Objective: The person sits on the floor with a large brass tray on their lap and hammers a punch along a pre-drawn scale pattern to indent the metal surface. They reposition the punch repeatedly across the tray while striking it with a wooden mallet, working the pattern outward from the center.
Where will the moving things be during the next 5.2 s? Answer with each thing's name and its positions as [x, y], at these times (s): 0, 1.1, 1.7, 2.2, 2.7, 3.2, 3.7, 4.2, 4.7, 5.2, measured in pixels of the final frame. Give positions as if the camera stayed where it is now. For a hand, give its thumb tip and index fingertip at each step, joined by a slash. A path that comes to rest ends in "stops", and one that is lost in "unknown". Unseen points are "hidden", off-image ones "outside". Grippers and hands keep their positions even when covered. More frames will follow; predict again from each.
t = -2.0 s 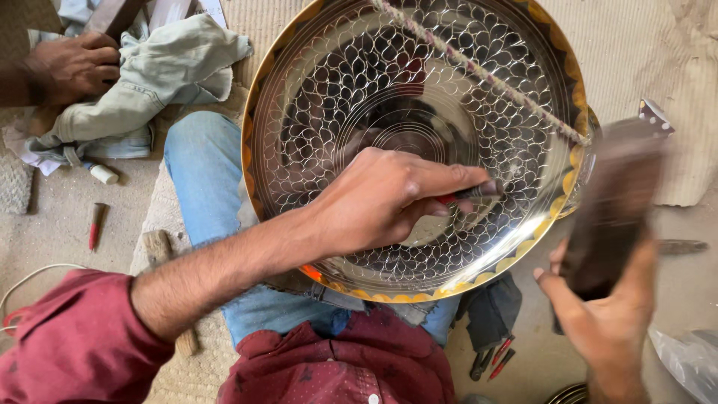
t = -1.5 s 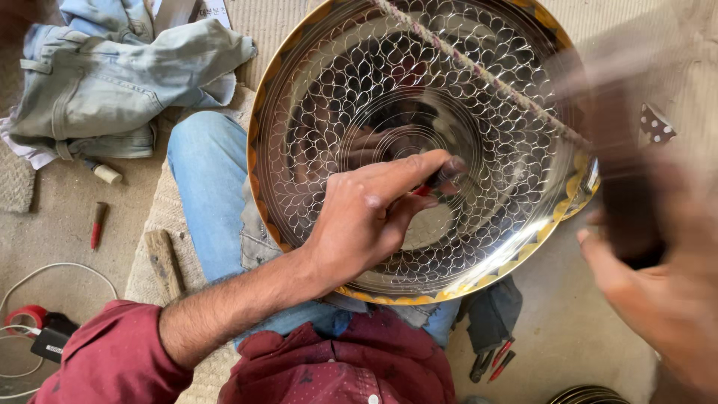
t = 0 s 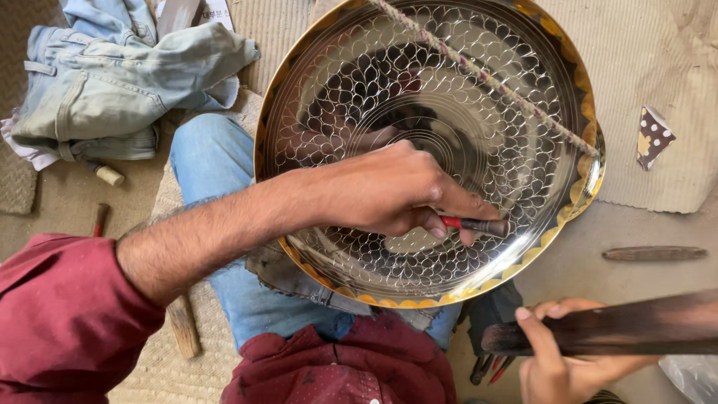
dark wooden mallet: [611, 329] [539, 135] [610, 214] [548, 303] [611, 392] [532, 289] [602, 211] [614, 159] [669, 299] [556, 292]
red and steel punch: [473, 226] [400, 184] [350, 144] [521, 190] [513, 228] [510, 233] [505, 178] [479, 164] [503, 184] [505, 236]
left hand: [445, 236]/[502, 212] [407, 199]/[402, 163] [386, 163]/[375, 137] [493, 204]/[556, 169] [477, 232]/[555, 230] [473, 233]/[546, 233] [464, 189]/[525, 151] [464, 186]/[495, 140] [477, 203]/[526, 161] [459, 231]/[535, 235]
right hand: [525, 312]/[635, 317] [594, 220]/[629, 128] [568, 267]/[648, 206] [471, 322]/[499, 302] [527, 333]/[554, 337] [507, 322]/[587, 313] [566, 280]/[648, 222] [596, 252]/[647, 162] [595, 279]/[668, 262] [500, 315]/[574, 306]

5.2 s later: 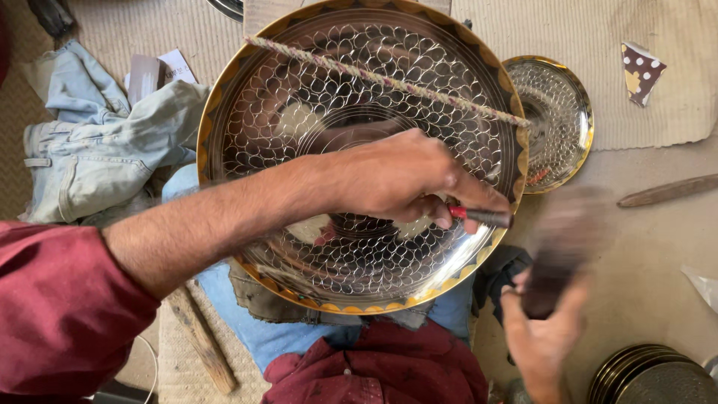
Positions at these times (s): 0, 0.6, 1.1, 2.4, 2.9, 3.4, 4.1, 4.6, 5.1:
dark wooden mallet: [561, 256] [600, 294] [627, 289] [553, 106] [521, 153] [549, 257] [523, 239] [538, 281] [564, 302]
red and steel punch: [479, 214] [470, 220] [473, 212] [419, 155] [398, 154] [460, 184] [466, 205] [464, 231] [458, 242]
left hand: [435, 220]/[507, 207] [440, 224]/[503, 219] [435, 225]/[499, 199] [413, 181]/[424, 136] [412, 172]/[405, 131] [444, 202]/[485, 159] [435, 214]/[498, 192] [436, 241]/[499, 238] [428, 251]/[494, 259]
right hand: [510, 290]/[581, 266] [505, 291]/[598, 289] [539, 287]/[623, 278] [596, 186]/[622, 75] [576, 222]/[578, 128] [477, 273]/[523, 259] [505, 288]/[552, 260] [485, 294]/[530, 282] [490, 285]/[549, 286]

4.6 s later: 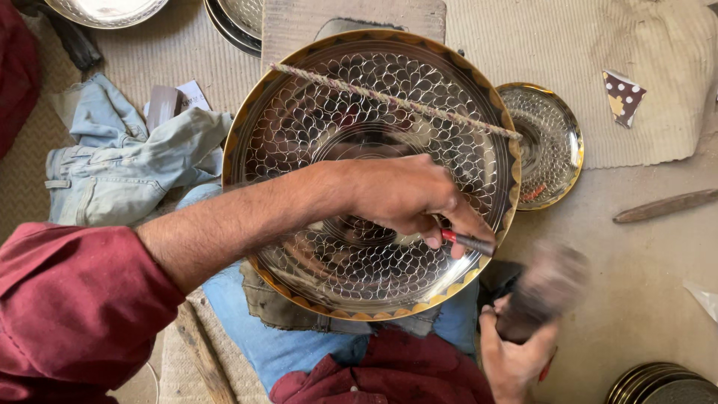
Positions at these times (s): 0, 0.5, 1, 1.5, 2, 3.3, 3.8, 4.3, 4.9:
dark wooden mallet: [542, 294] [569, 315] [520, 235] [527, 194] [490, 170] [631, 304] [566, 280] [518, 283] [601, 347]
red and steel punch: [468, 241] [463, 251] [454, 208] [440, 186] [403, 179] [463, 217] [466, 236] [460, 255] [458, 254]
left hand: [441, 251]/[502, 247] [434, 261]/[498, 266] [432, 219]/[479, 192] [419, 204]/[452, 163] [403, 197]/[406, 156] [444, 236]/[490, 201] [434, 247]/[494, 230] [434, 257]/[492, 263] [429, 257]/[490, 267]
right hand: [490, 309]/[535, 296] [495, 299]/[553, 298] [527, 286]/[556, 244] [558, 268]/[569, 212] [553, 236]/[541, 150] [559, 300]/[649, 279] [514, 307]/[578, 278] [499, 308]/[539, 296] [512, 311]/[605, 320]

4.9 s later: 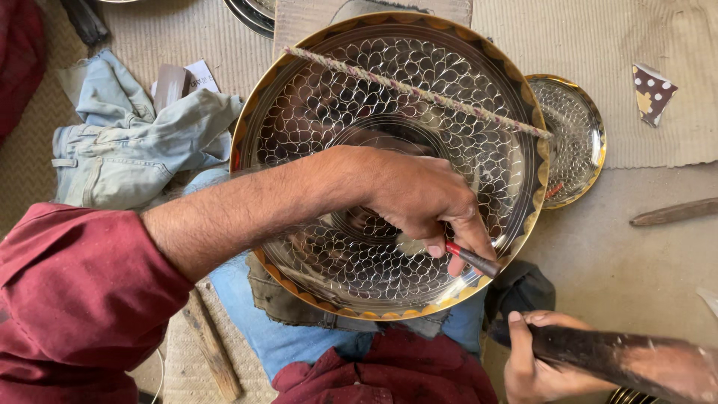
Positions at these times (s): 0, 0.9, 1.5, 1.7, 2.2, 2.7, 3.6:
dark wooden mallet: [611, 357] [568, 181] [639, 80] [478, 149] [480, 161] [579, 297] [524, 290]
red and steel punch: [471, 258] [440, 182] [392, 180] [380, 184] [359, 187] [467, 223] [464, 246]
left hand: [440, 260]/[504, 274] [419, 201]/[451, 161] [397, 198]/[387, 164] [391, 197]/[380, 176] [388, 193]/[362, 179] [445, 238]/[494, 212] [433, 256]/[490, 247]
right hand: [520, 314]/[617, 330] [557, 250]/[613, 178] [594, 189]/[572, 88] [588, 189]/[522, 112] [587, 212]/[535, 124] [509, 328]/[544, 302] [503, 316]/[569, 306]

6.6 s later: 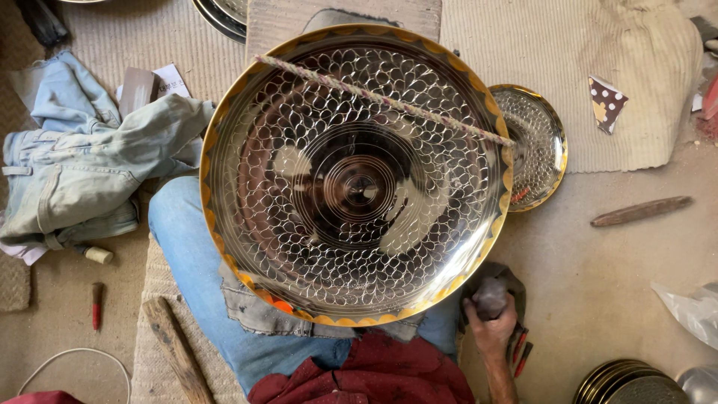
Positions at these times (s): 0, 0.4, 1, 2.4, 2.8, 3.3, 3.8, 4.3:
dark wooden mallet: [489, 301] [459, 325] [464, 321] stops
red and steel punch: hidden hidden [224, 112] [232, 149] [233, 222] [196, 164] [218, 173] [182, 218]
right hand: [468, 301]/[485, 290] [475, 322]/[466, 292] [506, 181]/[532, 123] [508, 167]/[524, 117] [505, 175]/[525, 126] [516, 193]/[533, 141] [496, 166]/[568, 109] [660, 387]/outside

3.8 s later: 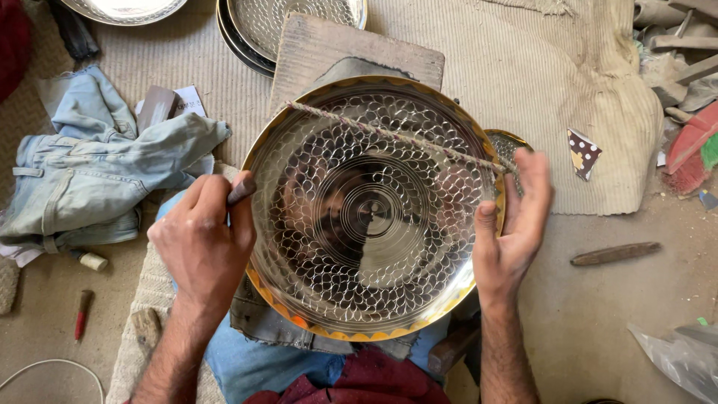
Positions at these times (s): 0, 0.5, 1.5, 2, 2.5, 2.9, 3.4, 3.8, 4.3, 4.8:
dark wooden mallet: [453, 346] [453, 346] [470, 334] [525, 294] [548, 300] [593, 333] [520, 253] [452, 213] [479, 240] [533, 306]
red and steel punch: [240, 191] [202, 229] [370, 191] [396, 211] [415, 234] [419, 244] [414, 237] [375, 223] [402, 236] [424, 263]
left hand: [249, 176]/[222, 213] [229, 216]/[207, 221] [374, 219]/[378, 178] [395, 237]/[407, 196] [396, 248]/[435, 215] [401, 255]/[443, 225] [386, 249]/[425, 218] [373, 237]/[373, 206] [389, 248]/[419, 220] [408, 278]/[449, 255]
right hand: [487, 202]/[549, 159] [620, 391]/outside [469, 338]/[473, 320] [455, 324]/[481, 303] [480, 332]/[515, 306] [514, 333]/[524, 330] [511, 296]/[537, 252] [526, 268]/[485, 204] [515, 289]/[531, 229] [475, 323]/[510, 304]

